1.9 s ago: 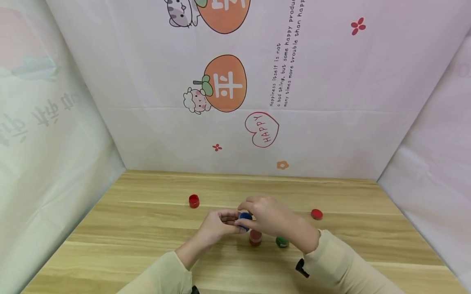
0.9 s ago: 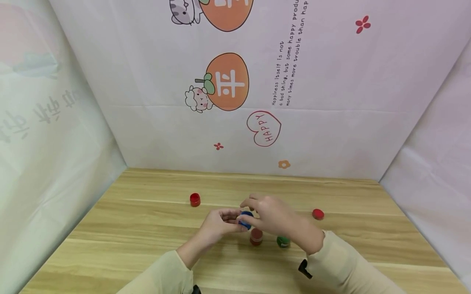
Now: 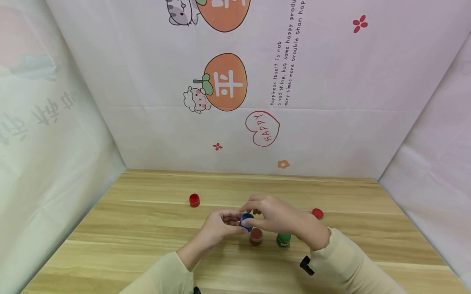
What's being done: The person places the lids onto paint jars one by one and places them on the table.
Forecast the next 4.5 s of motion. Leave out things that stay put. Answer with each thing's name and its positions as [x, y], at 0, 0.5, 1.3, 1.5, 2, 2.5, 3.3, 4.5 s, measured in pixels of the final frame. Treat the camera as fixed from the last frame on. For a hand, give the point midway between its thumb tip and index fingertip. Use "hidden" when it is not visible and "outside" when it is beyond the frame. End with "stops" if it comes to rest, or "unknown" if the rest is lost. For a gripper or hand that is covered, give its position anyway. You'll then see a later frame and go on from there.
blue paint jar with lid: [247, 221] [246, 222] [246, 223] [246, 223] [243, 219] [243, 216] [257, 214] [261, 219]
left hand: [251, 223] [250, 222] [251, 224] [250, 224] [248, 219] [246, 216] [217, 194] [200, 202]
right hand: [247, 220] [247, 222] [249, 223] [249, 223] [246, 220] [245, 216] [260, 212] [265, 219]

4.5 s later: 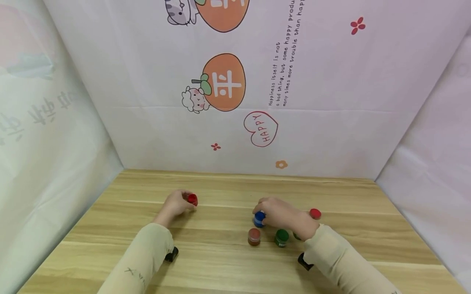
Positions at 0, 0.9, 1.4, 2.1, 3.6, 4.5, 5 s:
red paint jar: [192, 200] [192, 198] [193, 197] [201, 195] [223, 201] [239, 214] [244, 217]
red jar lid: [315, 213] [315, 213] [315, 213] [315, 213] [299, 204] [259, 205] [249, 210]
left hand: [198, 202] [199, 200] [199, 199] [207, 197] [229, 204] [244, 215] [248, 218]
right hand: [263, 219] [280, 202] [301, 204] [318, 213] [299, 207] [262, 209] [252, 214]

